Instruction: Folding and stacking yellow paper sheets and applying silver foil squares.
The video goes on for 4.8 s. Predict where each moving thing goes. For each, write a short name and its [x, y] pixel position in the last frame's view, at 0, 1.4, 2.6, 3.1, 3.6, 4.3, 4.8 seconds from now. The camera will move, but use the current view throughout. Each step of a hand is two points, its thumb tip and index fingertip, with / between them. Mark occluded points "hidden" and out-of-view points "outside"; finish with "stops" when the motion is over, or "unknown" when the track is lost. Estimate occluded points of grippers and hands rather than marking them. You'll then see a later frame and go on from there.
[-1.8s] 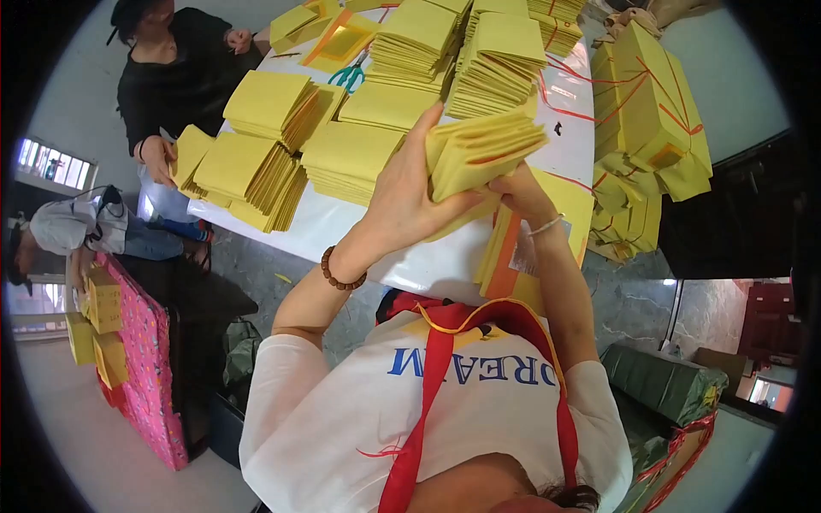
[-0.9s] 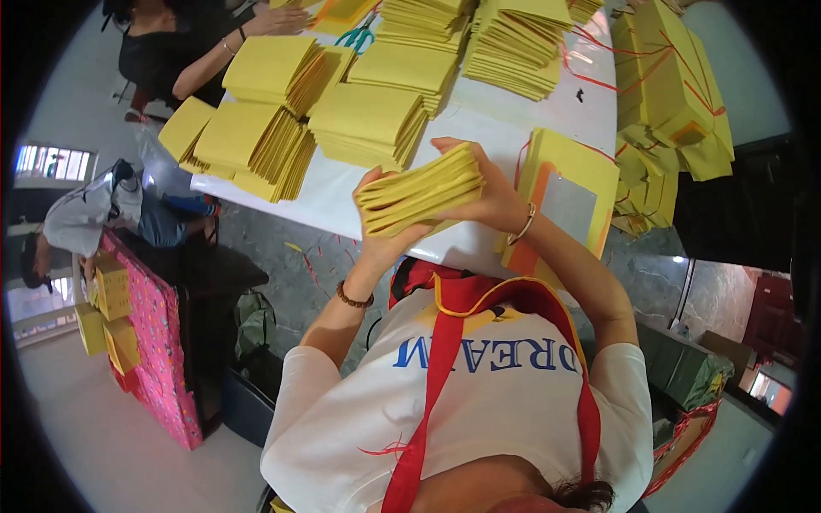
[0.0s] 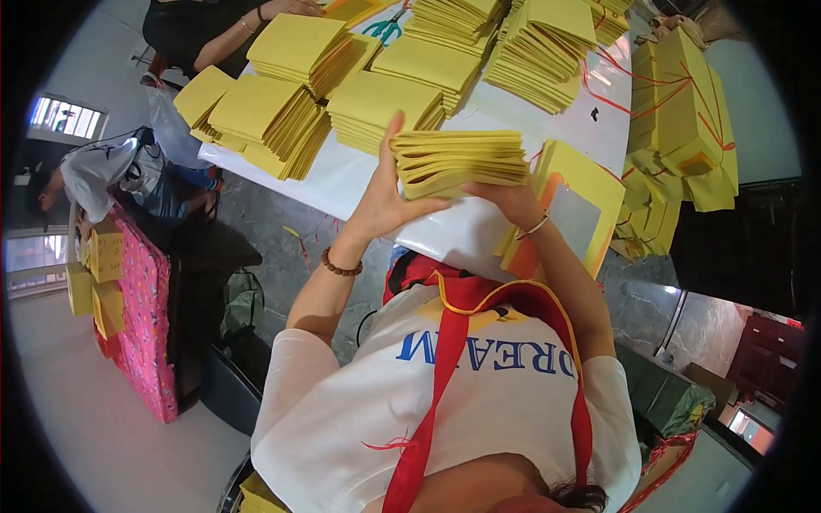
stack of folded yellow papers: [459, 163] [438, 189] [399, 223] [417, 213] [422, 210] [399, 202] [372, 184]
left hand: [448, 205]/[393, 114] [439, 207]/[415, 160] [377, 222]/[382, 212] [389, 214]/[379, 205] [394, 218]/[380, 210] [363, 207]/[352, 200] [333, 187]/[320, 184]
right hand: [462, 192]/[471, 149] [468, 208]/[454, 182] [428, 231]/[415, 196] [447, 215]/[436, 182] [452, 213]/[436, 181] [429, 207]/[418, 179] [444, 186]/[439, 159]

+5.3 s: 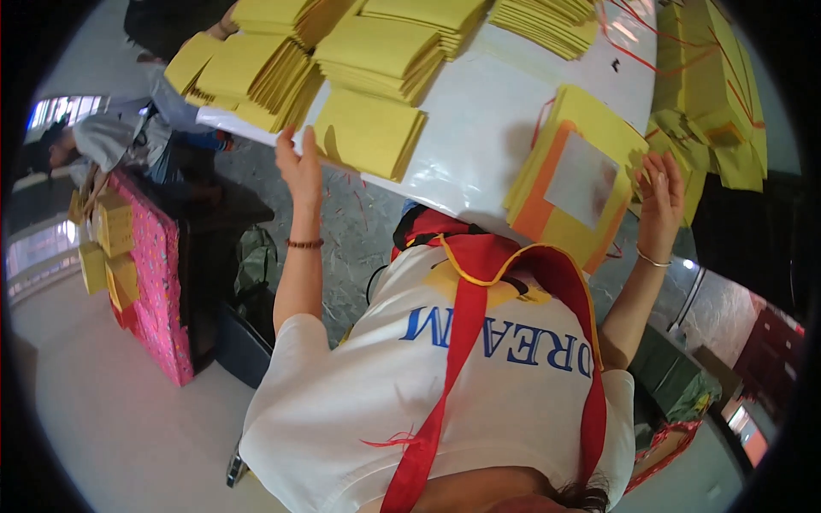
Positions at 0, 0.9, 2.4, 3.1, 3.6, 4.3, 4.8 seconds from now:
stack of yellow sheets with silver foil: [579, 177] [562, 168] [575, 178] stops
left hand: [310, 132]/[297, 128] [512, 140]/[518, 131] [535, 198]/[533, 193] [534, 182]/[526, 185] [536, 182]/[528, 186] [532, 213]/[555, 212] [517, 231]/[550, 216]
right hand: [657, 172]/[659, 150] [610, 194]/[602, 170] [620, 226]/[587, 218] [610, 235]/[596, 206] [582, 228]/[593, 205] [594, 225]/[596, 206] [598, 218]/[597, 198]

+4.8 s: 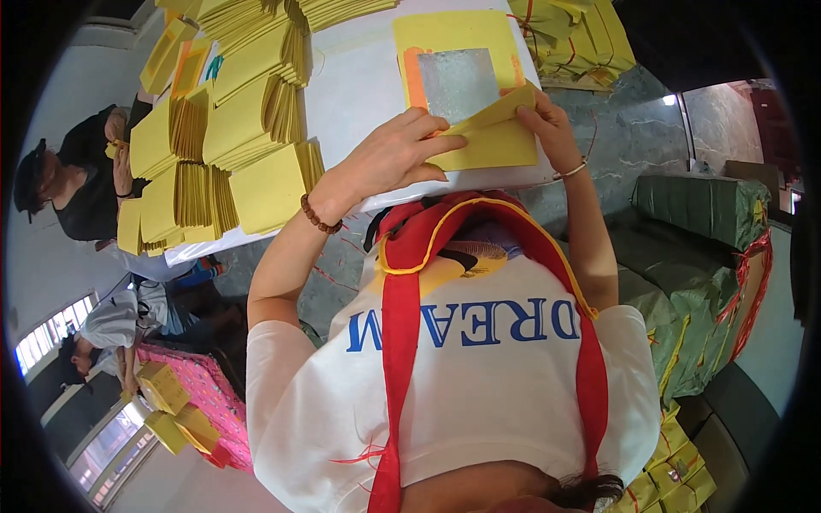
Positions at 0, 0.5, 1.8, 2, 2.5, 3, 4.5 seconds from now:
yellow sheet with silver foil square: [459, 87] [459, 84] [468, 93] [465, 90] [464, 91] [464, 85] [346, 122]
left hand: [442, 177]/[460, 141] [435, 135]/[428, 103] [424, 102]/[425, 108] [425, 100]/[427, 109] [425, 97]/[416, 96] [480, 124]/[487, 96] [356, 159]/[357, 129]
right hand: [518, 109]/[504, 93] [510, 120]/[507, 99] [519, 114]/[522, 92] [512, 111]/[518, 85] [507, 107]/[512, 88] [506, 108]/[511, 90] [508, 143]/[529, 104]

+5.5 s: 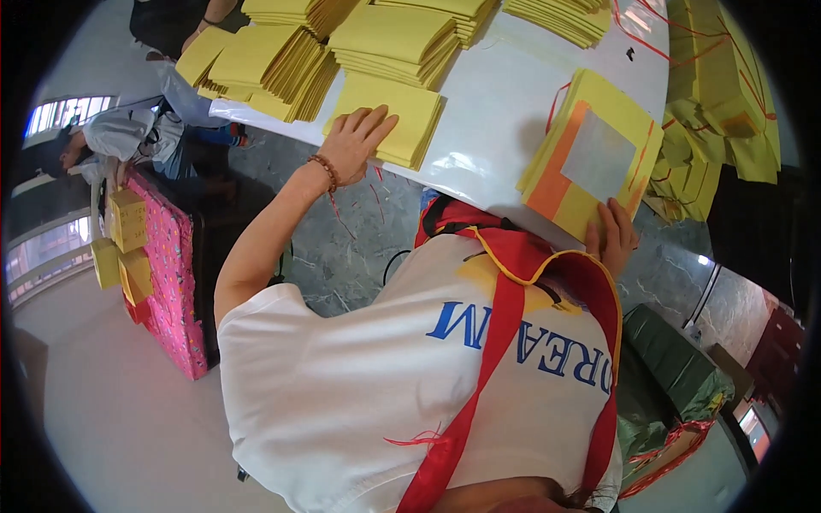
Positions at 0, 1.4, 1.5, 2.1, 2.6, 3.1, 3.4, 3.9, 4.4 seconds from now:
yellow sheet with silver foil square: [598, 156] [602, 165] [602, 164] [603, 162] [593, 194] [605, 170] [601, 167] [608, 168] [609, 170]
left hand: [362, 153]/[392, 117] [558, 184]/[553, 181] [558, 184]/[552, 181] [543, 180]/[574, 170] [534, 190]/[551, 183] [558, 139]/[533, 143] [560, 137]/[536, 142] [586, 199]/[612, 180] [578, 202]/[603, 178]
right hand: [594, 226]/[604, 207] [592, 241]/[608, 210] [591, 242]/[608, 210] [600, 225]/[607, 212] [591, 246]/[600, 231] [617, 206]/[632, 191] [614, 200]/[626, 184] [612, 200]/[626, 186] [578, 232]/[601, 206]

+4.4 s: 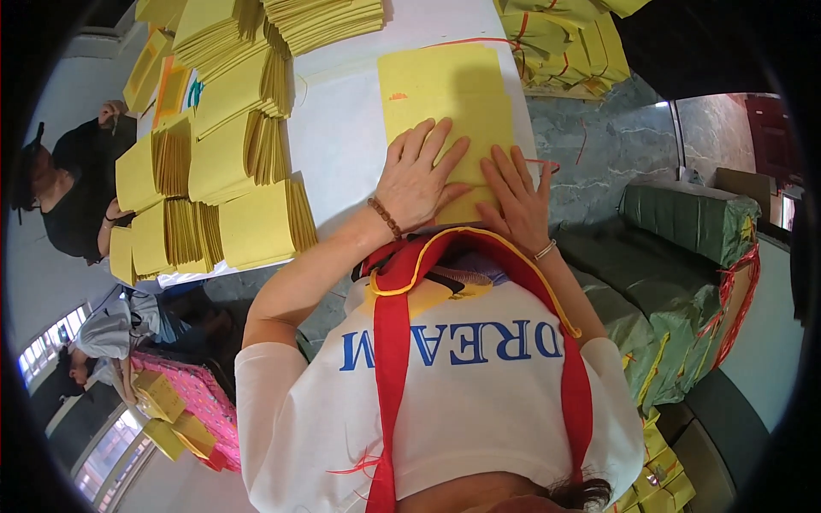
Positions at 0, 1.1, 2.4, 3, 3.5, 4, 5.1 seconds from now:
yellow sheet with silver foil square: [452, 139] [263, 223] [252, 225] stops
left hand: [458, 181]/[463, 142] [257, 243]/[260, 216] [430, 218]/[437, 200] [422, 186]/[421, 183] [418, 176]/[420, 176] [401, 186]/[418, 154] [403, 152]/[394, 157]
right hand: [479, 204]/[485, 165] [508, 171]/[506, 149] [506, 170]/[501, 157] [513, 159]/[497, 157] [528, 165]/[499, 156] [501, 171]/[502, 155] [492, 159]/[496, 130]

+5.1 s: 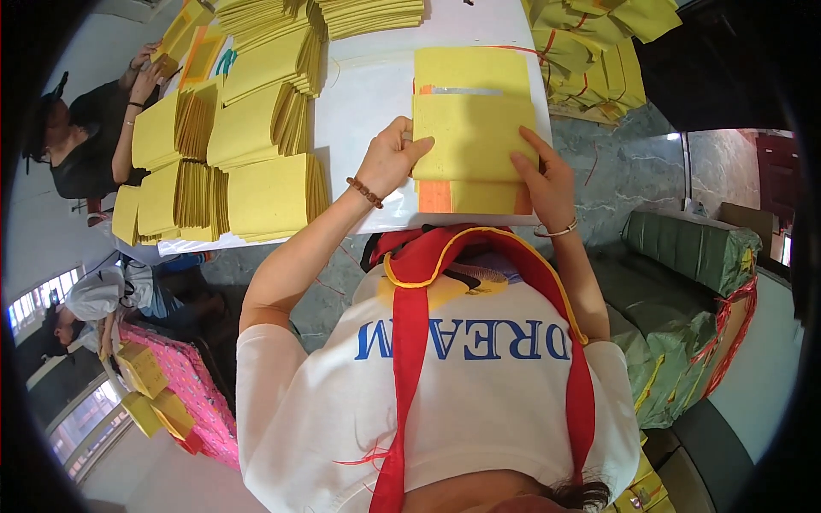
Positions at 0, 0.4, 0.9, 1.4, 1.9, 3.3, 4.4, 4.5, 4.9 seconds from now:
yellow sheet with silver foil square: [473, 137] [473, 136] [472, 135] [473, 135] [477, 115] [276, 197] [263, 196] stops
yellow sheet with silver foil square: hidden hidden hidden hidden [452, 148] [452, 148] [477, 132] stops
left hand: [430, 141]/[420, 145] [430, 137]/[416, 136] [484, 181]/[501, 141] [486, 186]/[499, 142] [458, 143]/[478, 111] [276, 240]/[286, 191] [442, 184]/[443, 180] [441, 178]/[442, 177] [438, 163]/[442, 166]
right hand: [515, 157]/[520, 131] [511, 152]/[519, 126] [510, 151]/[517, 126] [493, 205]/[507, 165] [535, 182]/[564, 148] [522, 177]/[518, 159] [530, 159]/[516, 156] [537, 157]/[518, 156] [528, 173]/[518, 162]

